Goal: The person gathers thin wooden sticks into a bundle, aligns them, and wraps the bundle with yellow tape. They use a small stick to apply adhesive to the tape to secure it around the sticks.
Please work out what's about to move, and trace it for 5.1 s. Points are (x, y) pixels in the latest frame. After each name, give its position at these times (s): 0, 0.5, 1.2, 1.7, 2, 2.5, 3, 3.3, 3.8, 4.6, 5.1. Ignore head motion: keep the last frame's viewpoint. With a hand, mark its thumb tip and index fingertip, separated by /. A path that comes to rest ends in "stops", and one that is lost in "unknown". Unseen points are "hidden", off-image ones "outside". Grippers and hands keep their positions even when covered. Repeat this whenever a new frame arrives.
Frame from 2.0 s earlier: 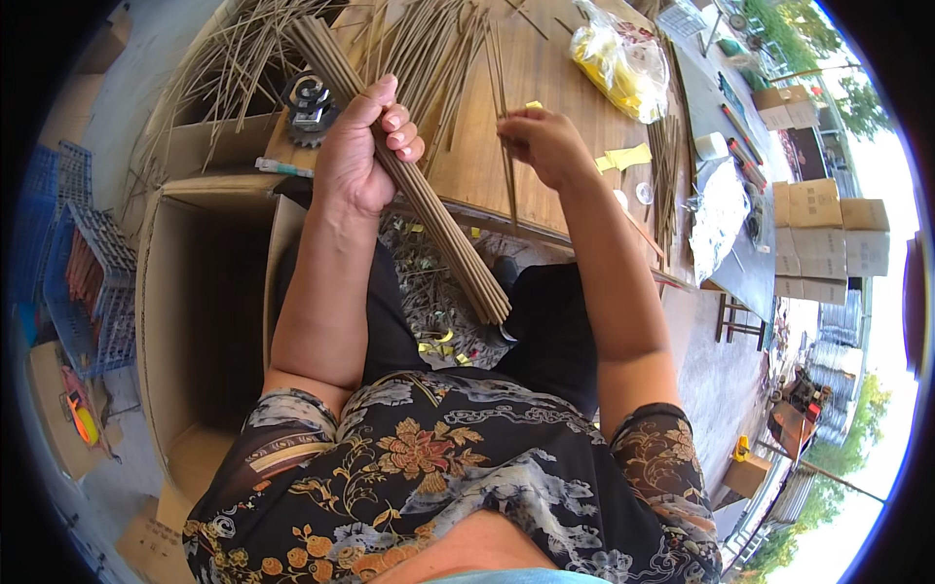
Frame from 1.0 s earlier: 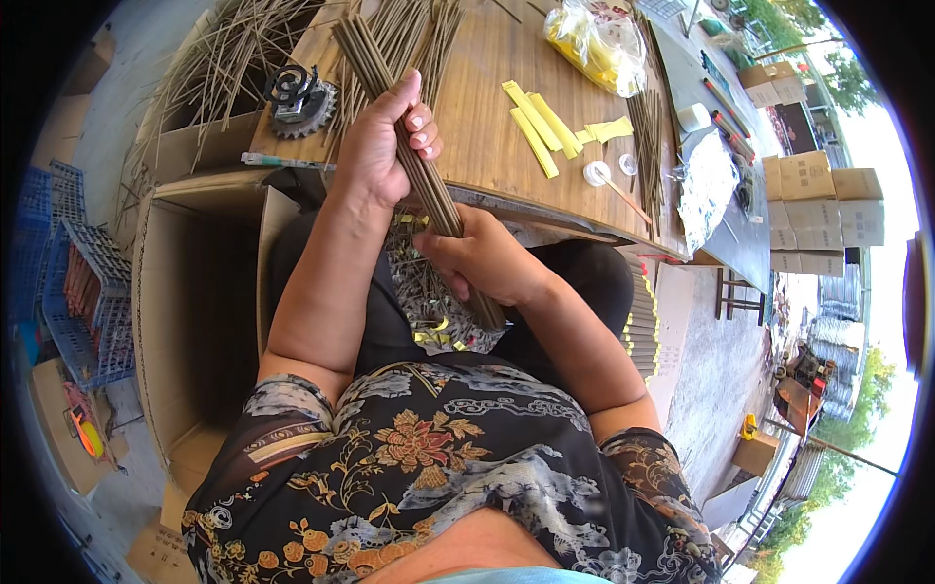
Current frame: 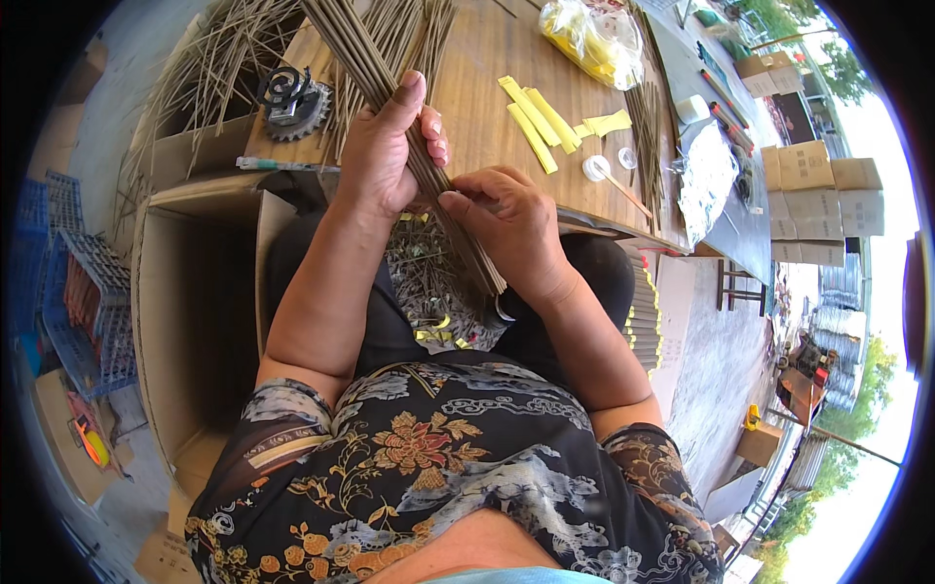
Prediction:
bundle of thin brown sticks: (415, 146) (420, 149) (367, 140) (375, 139) (396, 126) (422, 176) (420, 164) (426, 173) (424, 170) (410, 140) (415, 147)
few thin brown sticks: hidden hidden (538, 154) (444, 87) stops
left hand: (412, 76)/(418, 111) (416, 78)/(429, 111) (316, 54)/(323, 86) (355, 59)/(361, 93) (401, 67)/(405, 101) (388, 65)/(403, 99) (409, 69)/(415, 98) (408, 71)/(417, 102) (414, 68)/(418, 103) (418, 71)/(418, 107) (418, 73)/(415, 110)
right hand: (448, 204)/(460, 188) (456, 199)/(467, 195) (558, 199)/(563, 213) (433, 115)/(442, 108) (406, 201)/(436, 192) (421, 239)/(445, 250) (412, 223)/(428, 234) (422, 225)/(443, 244) (420, 223)/(433, 242) (440, 202)/(462, 196) (444, 202)/(459, 196)

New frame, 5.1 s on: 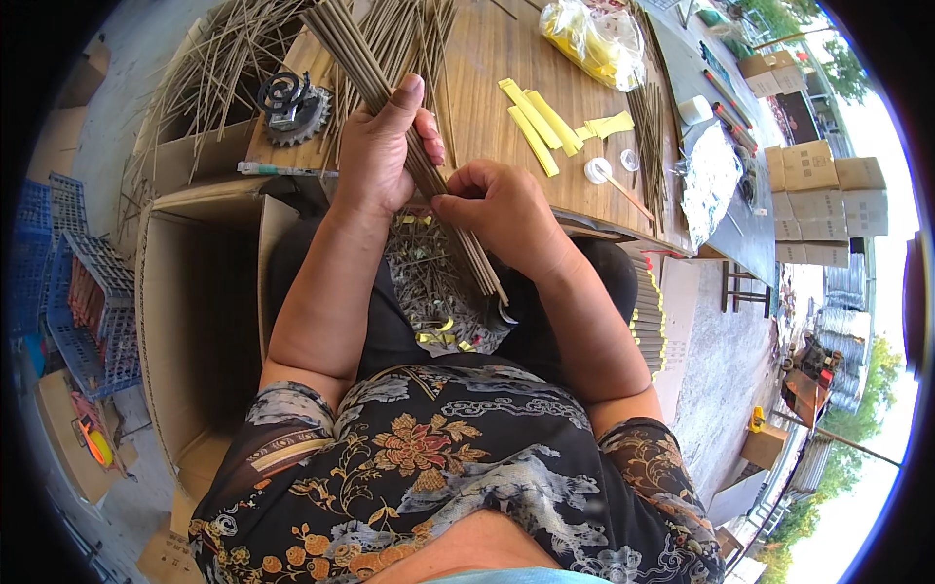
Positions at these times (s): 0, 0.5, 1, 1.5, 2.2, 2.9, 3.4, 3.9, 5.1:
bundle of thin brown sticks: (413, 152) (366, 143) (383, 146) (455, 180) (519, 321) (532, 216) (539, 66) (527, 68) (590, 61)
few thin brown sticks: hidden (475, 204) (449, 107) hidden hidden hidden hidden hidden hidden
left hand: (414, 78)/(412, 115) (303, 56)/(313, 91) (346, 54)/(350, 92) (457, 91)/(466, 128) (543, 235)/(536, 297) (647, 149)/(606, 214) (617, 81)/(586, 87) (596, 75)/(570, 84) (593, 84)/(584, 86)
right hand: (443, 207)/(459, 201) (527, 279)/(542, 274) (432, 84)/(441, 92) (441, 251)/(456, 262) (488, 373)/(486, 343) (491, 258)/(510, 237) (490, 117)/(491, 105) (478, 121)/(482, 98) (648, 20)/outside

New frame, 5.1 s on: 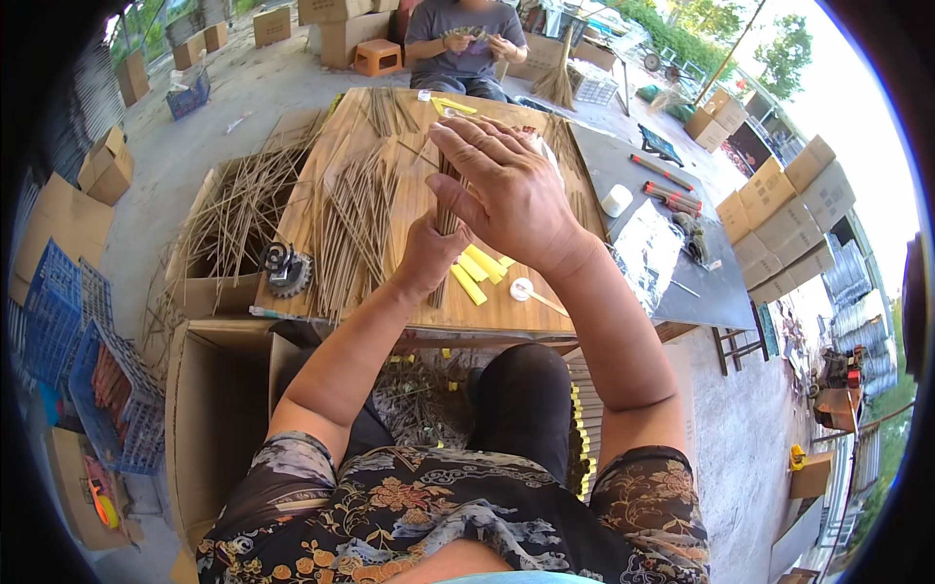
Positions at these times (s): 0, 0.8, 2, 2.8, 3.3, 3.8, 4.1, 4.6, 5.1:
bundle of thin brown sticks: (446, 216) (444, 214) (421, 255) (408, 233) (450, 265) (490, 338) (506, 315) (502, 349) (498, 337)
left hand: (474, 225)/(472, 228) (471, 216)/(462, 224) (440, 208)/(436, 224) (445, 213)/(434, 236) (483, 283)/(467, 295) (490, 377)/(490, 360) (481, 343)/(464, 328) (507, 380)/(494, 374) (494, 368)/(484, 352)
right hand: (441, 185)/(446, 129) (464, 175)/(477, 108) (411, 311)/(416, 310) (401, 288)/(405, 282) (499, 271)/(492, 224) (529, 263)/(522, 294) (557, 251)/(548, 284) (540, 278)/(537, 317) (522, 283)/(525, 309)

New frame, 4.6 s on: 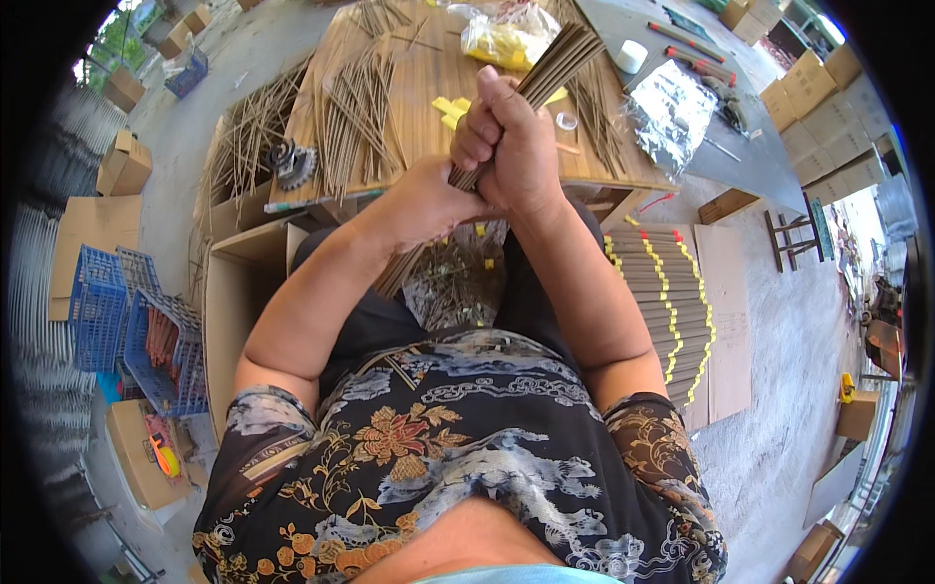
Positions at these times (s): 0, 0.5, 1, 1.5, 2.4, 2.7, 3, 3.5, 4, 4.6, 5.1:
bundle of thin brown sticks: (475, 164) (475, 157) (453, 182) (420, 193) (384, 157) (365, 150) (365, 148) (363, 145) (354, 142) (346, 135) (345, 143)
left hand: (495, 206)/(482, 202) (485, 200)/(475, 186) (455, 209)/(456, 201) (406, 207)/(420, 235) (370, 180)/(390, 204) (351, 160)/(377, 180) (351, 156)/(376, 177) (350, 153)/(374, 175) (334, 152)/(363, 174) (328, 153)/(357, 177) (326, 154)/(356, 176)
right hand: (489, 75)/(497, 115) (475, 86)/(486, 113) (471, 98)/(477, 131) (429, 113)/(438, 142) (406, 70)/(374, 95) (462, 140)/(479, 131) (470, 149)/(484, 143) (470, 121)/(478, 118) (459, 309)/(422, 297) (483, 251)/(437, 258) (430, 124)/(437, 139)

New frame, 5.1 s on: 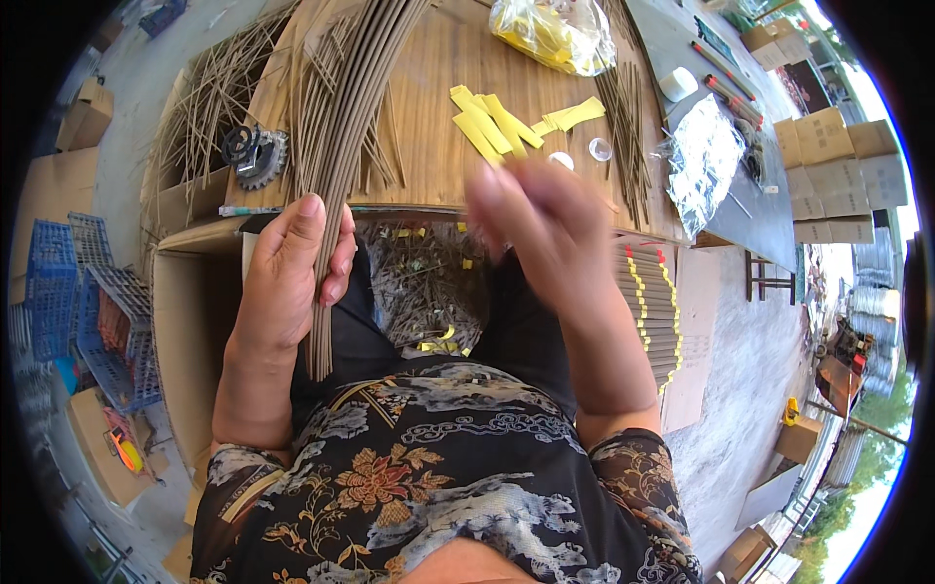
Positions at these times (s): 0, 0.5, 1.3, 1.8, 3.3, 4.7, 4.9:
bundle of thin brown sticks: (336, 175) (357, 171) (403, 263) (416, 276) (424, 263) (475, 313) (486, 324)
yellow tape strip: (505, 126) (494, 109) (392, 280) (406, 287) (417, 275) (444, 305) (453, 327)
left hand: (307, 194)/(350, 226) (328, 194)/(361, 230) (383, 275)/(412, 284) (388, 290)/(425, 301) (398, 279)/(431, 297) (452, 339)/(412, 226) (460, 346)/(429, 237)
right hand: (488, 206)/(485, 214) (499, 112)/(507, 111) (409, 298)/(417, 295) (416, 307)/(430, 304) (435, 291)/(460, 278) (481, 349)/(437, 290) (489, 366)/(438, 299)

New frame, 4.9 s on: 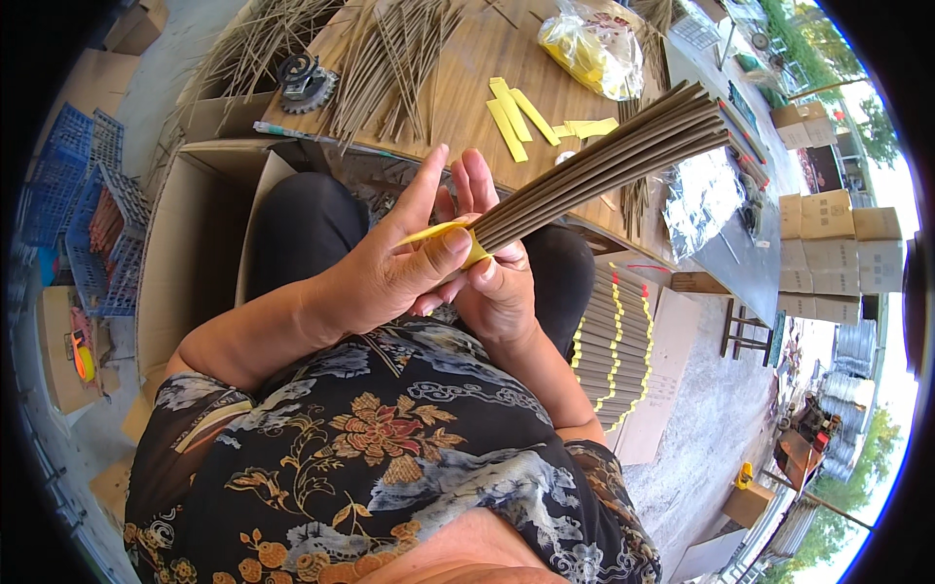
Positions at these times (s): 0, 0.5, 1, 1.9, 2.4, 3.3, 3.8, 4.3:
bundle of thin brown sticks: (489, 234) (490, 232) (483, 232) (488, 222) (484, 196) (479, 191) (483, 198) (491, 190)
yellow tape strip: (456, 239) (447, 217) (456, 233) (462, 240) (466, 223) (463, 202) (469, 205) (470, 195)
left hand: (467, 233)/(453, 163) (469, 225)/(476, 272) (469, 243)/(476, 236) (458, 246)/(477, 199) (430, 222)/(469, 180) (444, 222)/(473, 170) (470, 227)/(472, 215) (474, 194)/(471, 215)
right hand: (487, 266)/(451, 205) (477, 270)/(466, 216) (477, 228)/(475, 227) (487, 212)/(480, 215) (486, 192)/(475, 211) (469, 212)/(471, 199) (475, 228)/(478, 189) (482, 218)/(489, 192)

